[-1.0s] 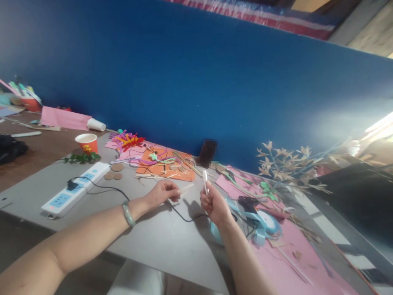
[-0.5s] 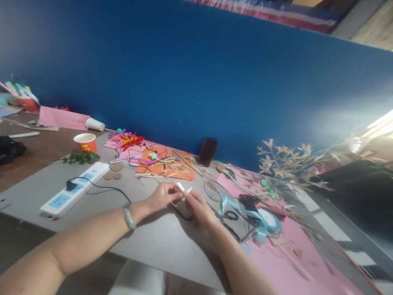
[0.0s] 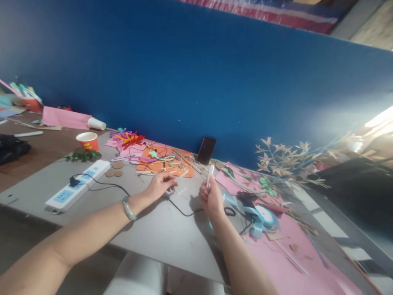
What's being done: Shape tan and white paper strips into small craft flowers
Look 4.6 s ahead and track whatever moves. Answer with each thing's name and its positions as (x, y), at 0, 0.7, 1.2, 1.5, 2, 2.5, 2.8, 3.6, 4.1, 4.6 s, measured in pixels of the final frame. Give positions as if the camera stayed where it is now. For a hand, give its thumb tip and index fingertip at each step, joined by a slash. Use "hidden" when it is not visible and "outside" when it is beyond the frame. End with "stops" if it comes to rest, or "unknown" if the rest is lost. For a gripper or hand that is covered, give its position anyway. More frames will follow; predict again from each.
white pen-shaped craft tool: (210, 178) (230, 174) (204, 179) (196, 184) (198, 189) (217, 174) (219, 174) (209, 178) (210, 178) (214, 176)
tan paper strip: (181, 175) (196, 200) hidden hidden hidden hidden hidden hidden hidden hidden
tan paper strip: hidden hidden hidden hidden hidden hidden hidden (200, 168) (181, 189) (183, 184)
left hand: (179, 181)/(176, 184) (192, 197)/(190, 200) (188, 173)/(184, 177) (190, 174)/(186, 178) (193, 181)/(190, 185) (193, 191)/(190, 192) (195, 187)/(192, 187) (198, 167)/(198, 170) (179, 192)/(178, 195) (182, 188)/(179, 186)
right hand: (211, 174)/(206, 185) (227, 173)/(224, 182) (210, 190)/(207, 186) (203, 193)/(200, 192) (204, 197)/(202, 196) (215, 183)/(214, 183) (216, 183)/(214, 182) (209, 192)/(209, 188) (208, 191)/(209, 188) (204, 184)/(207, 186)

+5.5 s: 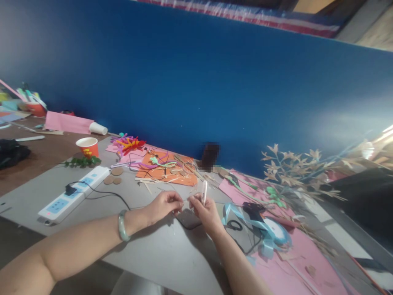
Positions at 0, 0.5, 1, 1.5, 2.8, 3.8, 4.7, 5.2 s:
white pen-shaped craft tool: (204, 193) (183, 195) (183, 197) (191, 193) (194, 195) (195, 194) (193, 194) (183, 195)

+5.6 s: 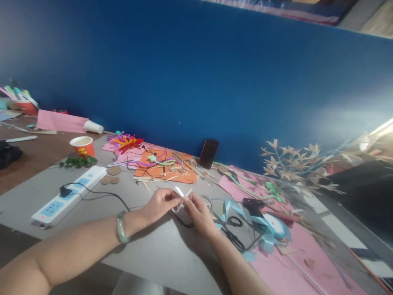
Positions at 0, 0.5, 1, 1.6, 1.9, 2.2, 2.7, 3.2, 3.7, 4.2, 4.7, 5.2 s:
white pen-shaped craft tool: (182, 195) (197, 188) (183, 196) (185, 192) (182, 196) (198, 189) (183, 195) (183, 195) (196, 190) (190, 191) (191, 191) (183, 195)
right hand: (185, 196)/(189, 205) (197, 188)/(197, 202) (185, 196)/(189, 207) (188, 193)/(190, 204) (185, 196)/(189, 207) (198, 188)/(199, 203) (186, 195)/(191, 206) (186, 194)/(191, 205) (195, 188)/(199, 204) (191, 190)/(193, 203) (191, 191)/(194, 204) (182, 197)/(188, 207)

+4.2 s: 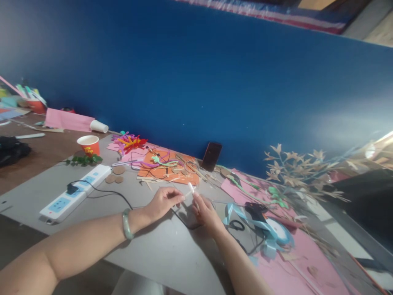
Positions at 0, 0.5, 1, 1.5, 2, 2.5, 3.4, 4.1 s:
white pen-shaped craft tool: (193, 193) (194, 193) (186, 197) (235, 184) (238, 184) (225, 184) (202, 192) (200, 195)
tan paper strip: (187, 194) (187, 199) (189, 197) (193, 207) (206, 209) hidden hidden hidden
pale tan paper strip: hidden hidden hidden hidden hidden (174, 177) (189, 204) (189, 203)
left hand: (185, 197)/(183, 201) (186, 200)/(183, 203) (185, 199)/(181, 204) (194, 204)/(193, 206) (201, 207)/(200, 208) (170, 178)/(168, 182) (189, 204)/(185, 205) (189, 206)/(186, 208)
right hand: (194, 192)/(196, 205) (194, 193)/(198, 207) (186, 199)/(191, 209) (235, 183)/(229, 193) (238, 183)/(233, 195) (225, 185)/(222, 196) (193, 197)/(194, 203) (189, 200)/(194, 208)

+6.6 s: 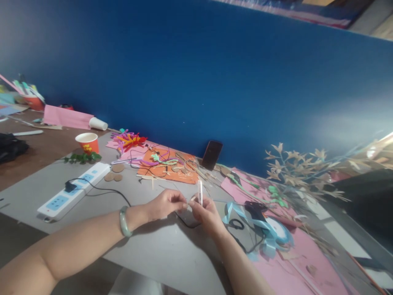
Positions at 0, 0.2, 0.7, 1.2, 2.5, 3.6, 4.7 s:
white pen-shaped craft tool: (201, 193) (203, 193) (199, 194) (195, 196) (203, 192) (191, 193) (198, 194)
left hand: (190, 206)/(185, 207) (191, 204)/(186, 209) (187, 205)/(186, 206) (188, 206)/(184, 209) (188, 202)/(184, 204) (186, 196)/(182, 199) (186, 204)/(184, 205)
right hand: (191, 201)/(194, 206) (193, 199)/(197, 205) (190, 201)/(193, 207) (189, 202)/(192, 207) (194, 197)/(196, 200) (193, 193)/(195, 208) (188, 200)/(193, 207)

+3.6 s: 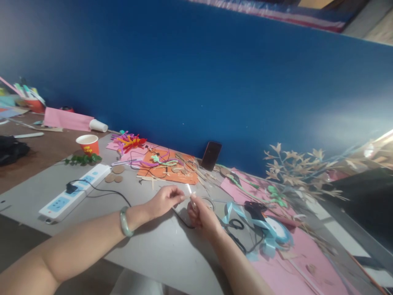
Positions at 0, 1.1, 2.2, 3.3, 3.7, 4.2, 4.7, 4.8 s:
white pen-shaped craft tool: (191, 193) (198, 195) (200, 193) (197, 194) (200, 192) (205, 190) (186, 195) (184, 196)
pale tan paper strip: (187, 197) (187, 202) (189, 202) (188, 203) (188, 202) (188, 206) (188, 192) (188, 194)
left hand: (186, 197)/(182, 200) (186, 204)/(184, 205) (188, 206)/(185, 207) (188, 206)/(185, 208) (188, 205)/(184, 208) (188, 206)/(183, 206) (185, 198)/(181, 201) (186, 200)/(182, 203)
right hand: (192, 193)/(195, 208) (188, 200)/(193, 207) (190, 201)/(194, 206) (190, 202)/(194, 207) (190, 200)/(193, 205) (195, 195)/(197, 197) (188, 197)/(189, 203) (186, 198)/(188, 206)

